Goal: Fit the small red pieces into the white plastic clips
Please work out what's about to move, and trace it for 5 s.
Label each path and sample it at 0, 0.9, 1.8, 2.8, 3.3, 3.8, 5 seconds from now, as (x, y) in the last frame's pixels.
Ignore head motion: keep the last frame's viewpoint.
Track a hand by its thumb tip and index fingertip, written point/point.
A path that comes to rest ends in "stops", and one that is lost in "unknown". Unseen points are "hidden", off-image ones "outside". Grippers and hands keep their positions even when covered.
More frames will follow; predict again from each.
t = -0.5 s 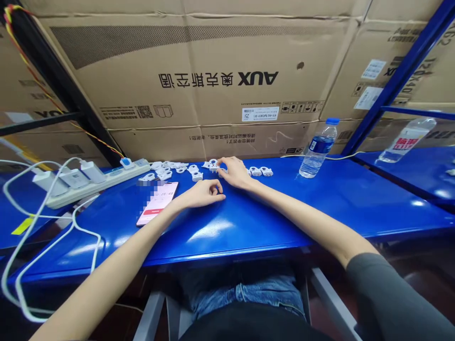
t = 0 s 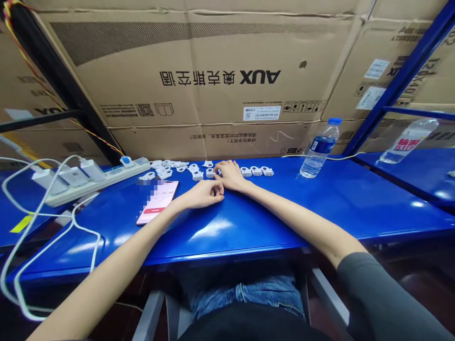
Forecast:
white plastic clip: (198, 175) (197, 176) (228, 164) (225, 173) (225, 173) (224, 170) (199, 175)
small red piece: hidden hidden (226, 188) (222, 173) hidden hidden hidden
left hand: (222, 199)/(222, 197) (228, 212)/(221, 204) (230, 193)/(227, 186) (224, 172)/(220, 169) (220, 173)/(224, 169) (216, 168)/(213, 165) (219, 189)/(216, 194)
right hand: (215, 174)/(214, 173) (199, 182)/(200, 174) (231, 174)/(229, 168) (228, 183)/(223, 176) (227, 183)/(224, 175) (227, 183)/(225, 174) (199, 179)/(200, 174)

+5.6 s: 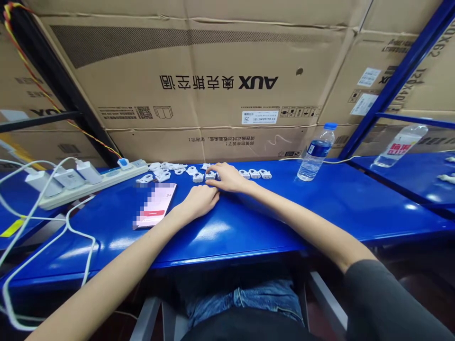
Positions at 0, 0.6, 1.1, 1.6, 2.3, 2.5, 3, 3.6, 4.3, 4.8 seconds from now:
white plastic clip: (265, 174) (265, 174) (265, 174) (265, 174) (265, 174) (265, 174) (265, 174) (265, 174) (265, 173) (265, 164)
left hand: (217, 192)/(214, 197) (231, 210)/(222, 191) (229, 211)/(221, 194) (219, 178)/(209, 165) (196, 201)/(200, 192) (198, 200)/(199, 192) (225, 181)/(216, 163) (227, 214)/(219, 196) (227, 190)/(225, 192) (225, 191)/(226, 192)
right hand: (207, 181)/(207, 174) (234, 213)/(240, 193) (235, 213)/(240, 193) (292, 156)/(277, 151) (280, 193)/(264, 186) (277, 193)/(264, 187) (250, 175)/(248, 165) (233, 212)/(239, 192) (264, 181)/(259, 162) (263, 173)/(266, 154)

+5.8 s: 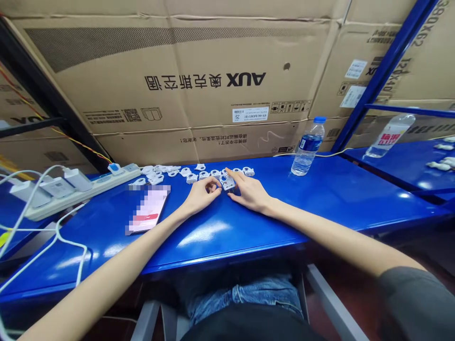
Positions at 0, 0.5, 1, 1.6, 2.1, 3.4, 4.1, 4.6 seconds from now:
white plastic clip: (227, 182) (228, 183) (228, 183) (228, 184) (228, 185) (258, 170) stops
left hand: (221, 189)/(221, 189) (221, 189)/(221, 190) (222, 189)/(221, 189) (222, 188)/(221, 190) (222, 188)/(221, 190) (223, 197)/(225, 197) (222, 198)/(225, 198) (221, 194)/(223, 194)
right hand: (230, 193)/(224, 169) (230, 194)/(225, 170) (230, 194)/(225, 170) (229, 194)/(225, 170) (228, 196)/(226, 175) (259, 174)/(256, 165) (249, 179)/(245, 163) (246, 174)/(244, 159)

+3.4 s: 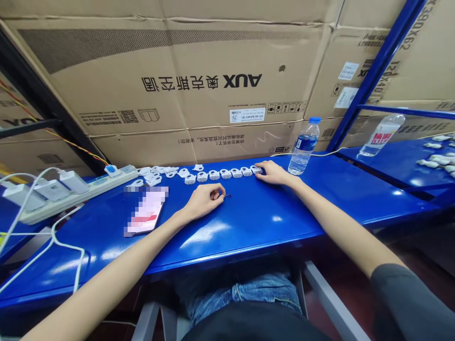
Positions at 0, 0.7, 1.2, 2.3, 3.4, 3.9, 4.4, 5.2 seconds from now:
white plastic clip: (246, 171) (246, 172) (245, 165) (226, 182) (227, 176) (243, 168) (245, 171) (246, 173)
left hand: (221, 197)/(224, 197) (220, 198)/(224, 198) (220, 194)/(222, 195) (221, 186)/(219, 187) (218, 186)/(219, 186) (224, 194)/(223, 194) (222, 194)/(223, 195) (222, 197)/(222, 198)
right hand: (257, 174)/(254, 165) (248, 179)/(243, 164) (244, 174)/(242, 159) (228, 192)/(220, 176) (230, 186)/(223, 170) (244, 175)/(241, 160) (246, 177)/(243, 163) (240, 178)/(237, 174)

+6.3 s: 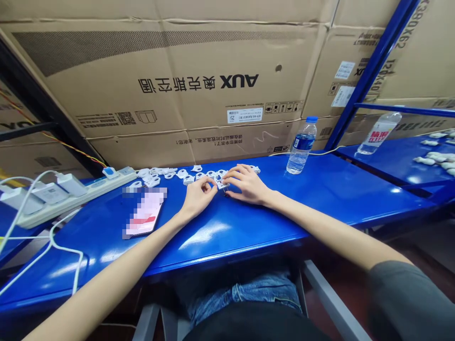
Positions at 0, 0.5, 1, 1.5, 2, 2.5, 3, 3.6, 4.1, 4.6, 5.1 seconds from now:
white plastic clip: (221, 182) (220, 183) (222, 182) (233, 170) (233, 172) (234, 172) hidden hidden hidden hidden hidden
left hand: (215, 187)/(216, 187) (215, 187)/(216, 188) (216, 186)/(216, 188) (219, 192)/(220, 194) (219, 195)/(220, 196) (218, 196)/(220, 197) (214, 192)/(216, 193) (212, 187)/(213, 186) stops
right hand: (226, 191)/(222, 184) (226, 191)/(222, 185) (226, 191)/(224, 185) (234, 177)/(233, 172) (237, 176)/(235, 172) (236, 176)/(234, 169) (229, 179)/(226, 170) (223, 181)/(221, 174) (222, 186)/(219, 179) stops

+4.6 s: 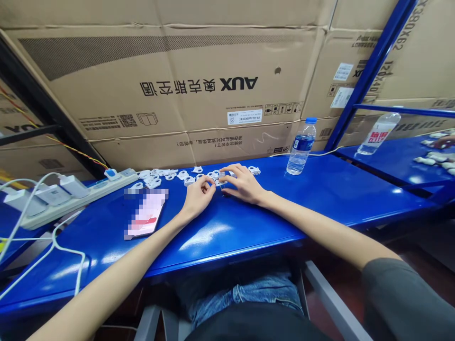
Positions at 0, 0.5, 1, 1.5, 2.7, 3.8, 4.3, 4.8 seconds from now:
white plastic clip: (218, 179) (217, 179) (220, 176) (225, 173) hidden hidden hidden hidden
left hand: (215, 185)/(215, 186) (215, 186)/(214, 187) (216, 187)/(216, 188) (217, 196)/(219, 197) (209, 192)/(213, 192) (214, 184)/(213, 184) stops
right hand: (223, 189)/(219, 181) (222, 190)/(219, 182) (224, 187)/(221, 180) (227, 181)/(224, 174) (216, 180)/(215, 174) (222, 185)/(218, 178) stops

